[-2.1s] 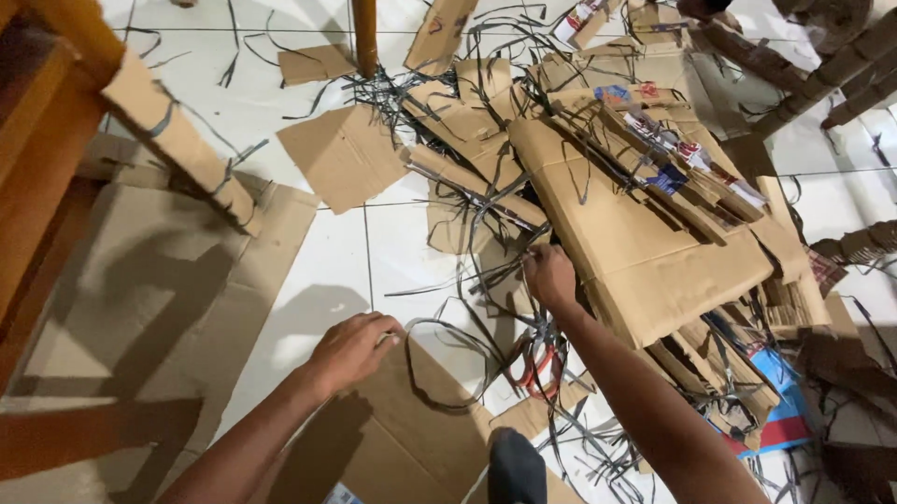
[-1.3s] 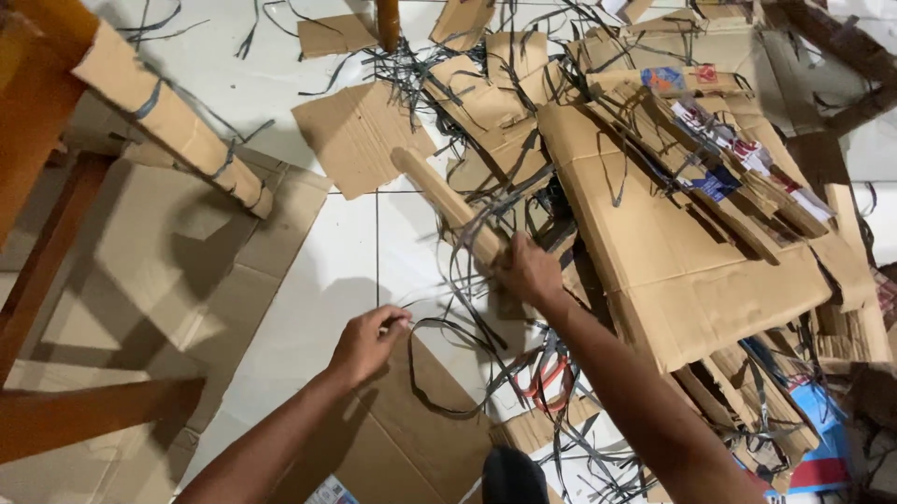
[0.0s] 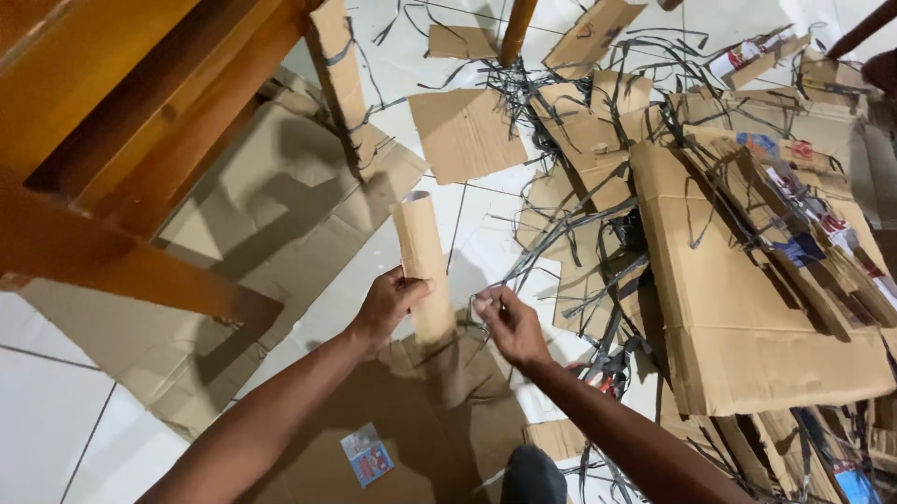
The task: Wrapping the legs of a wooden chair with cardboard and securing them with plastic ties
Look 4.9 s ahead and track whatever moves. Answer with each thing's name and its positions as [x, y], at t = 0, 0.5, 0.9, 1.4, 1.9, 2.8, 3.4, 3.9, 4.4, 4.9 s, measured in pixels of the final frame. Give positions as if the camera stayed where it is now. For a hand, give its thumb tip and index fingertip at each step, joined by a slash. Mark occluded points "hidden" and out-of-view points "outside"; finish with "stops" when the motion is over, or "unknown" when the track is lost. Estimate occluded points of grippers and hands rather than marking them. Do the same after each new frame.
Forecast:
curled cardboard strip: [425, 269] [384, 298] [294, 312] [201, 297] [194, 282] [250, 261] [353, 235] stops
short black plastic tie: [476, 311] [389, 347] [304, 354] [219, 370] [222, 375] [265, 361] [361, 321] [366, 324] [365, 323] [400, 284]
left hand: [436, 281]/[431, 278] [372, 312]/[379, 291] [282, 344]/[266, 329] [178, 327]/[146, 296] [208, 290]/[136, 258] [268, 253]/[251, 239] [386, 254]/[372, 221] [386, 256]/[364, 217] [372, 224]/[354, 213] [367, 226]/[357, 215]
right hand: [477, 310]/[475, 304] [390, 343]/[383, 312] [326, 329]/[342, 305] [214, 324]/[237, 289] [226, 315]/[213, 256] [250, 297]/[265, 274] [356, 276]/[349, 250] [354, 279]/[369, 234] [356, 267]/[380, 251] [429, 293]/[443, 290]

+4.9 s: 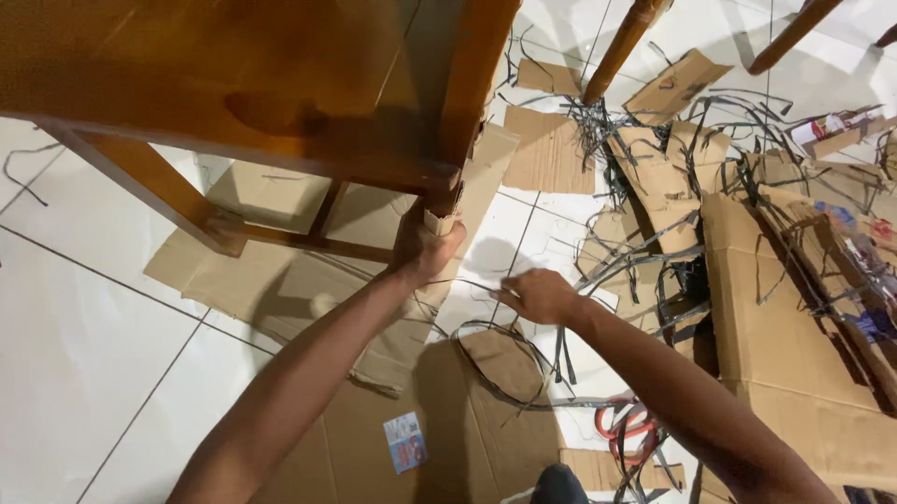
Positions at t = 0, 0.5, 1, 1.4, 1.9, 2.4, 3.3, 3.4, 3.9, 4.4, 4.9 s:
short black plastic tie: [469, 284] [489, 289] [477, 289] [443, 311] [480, 274] [482, 205] [468, 205] [467, 201] [467, 197] hidden hidden
left hand: [457, 224]/[451, 213] [461, 225]/[455, 213] [462, 229]/[454, 215] [463, 229]/[453, 214] [476, 236]/[464, 222] [476, 228]/[452, 204] [457, 241]/[432, 204] [456, 242]/[435, 209] [457, 239]/[437, 210] [465, 239]/[437, 199] [452, 251]/[427, 213]
right hand: [498, 297]/[508, 298] [519, 302]/[520, 288] [465, 328]/[446, 311] [472, 324]/[458, 318] [478, 283]/[471, 274] [490, 217]/[487, 203] [441, 235]/[462, 196] [441, 233]/[462, 195] [439, 238]/[460, 188] [413, 241]/[420, 197] [409, 228]/[434, 196]

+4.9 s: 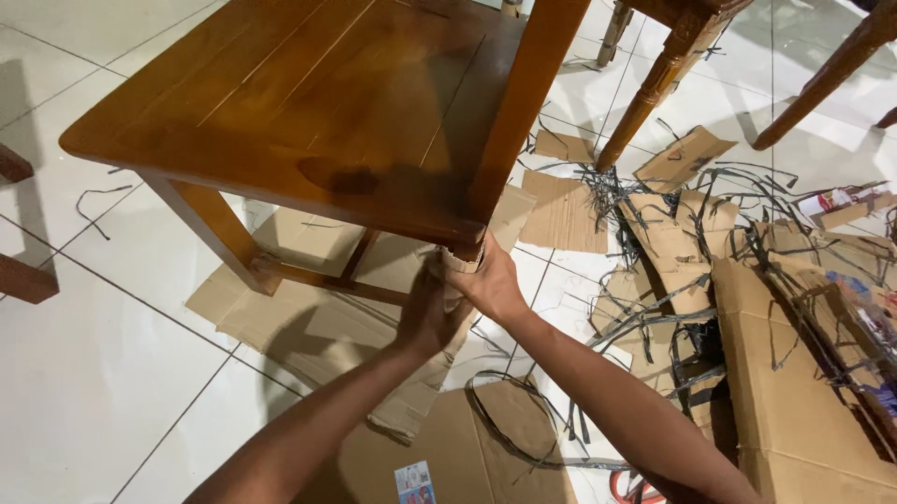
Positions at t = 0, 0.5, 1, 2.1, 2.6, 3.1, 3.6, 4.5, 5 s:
curled cardboard strip: [461, 273] [462, 273] [454, 292] [465, 289] stops
short black plastic tie: hidden hidden [443, 259] [465, 301] [468, 299] [468, 299] [474, 298] [468, 305] [479, 305]
left hand: [472, 295]/[451, 259] [466, 296]/[453, 255] [436, 254]/[440, 254] [461, 300]/[460, 301] [462, 313]/[461, 313] [484, 344]/[485, 344] [481, 340]/[481, 341] [456, 306]/[463, 300] [470, 293]/[476, 296]
right hand: [436, 271]/[459, 245] [435, 271]/[460, 249] [436, 268]/[458, 245] [479, 318]/[466, 319] [485, 315]/[472, 314] [478, 308]/[472, 303] [479, 303]/[482, 316] [477, 308]/[474, 323] [499, 320]/[484, 310]

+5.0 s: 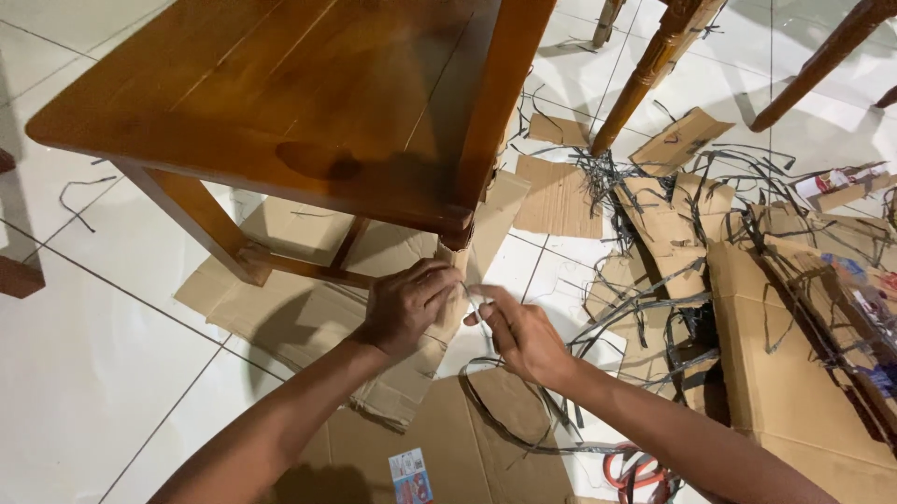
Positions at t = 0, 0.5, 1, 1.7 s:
right hand: [487, 309]/[471, 299] [480, 309]/[471, 311] [475, 310]/[466, 318] [484, 278]/[475, 270]

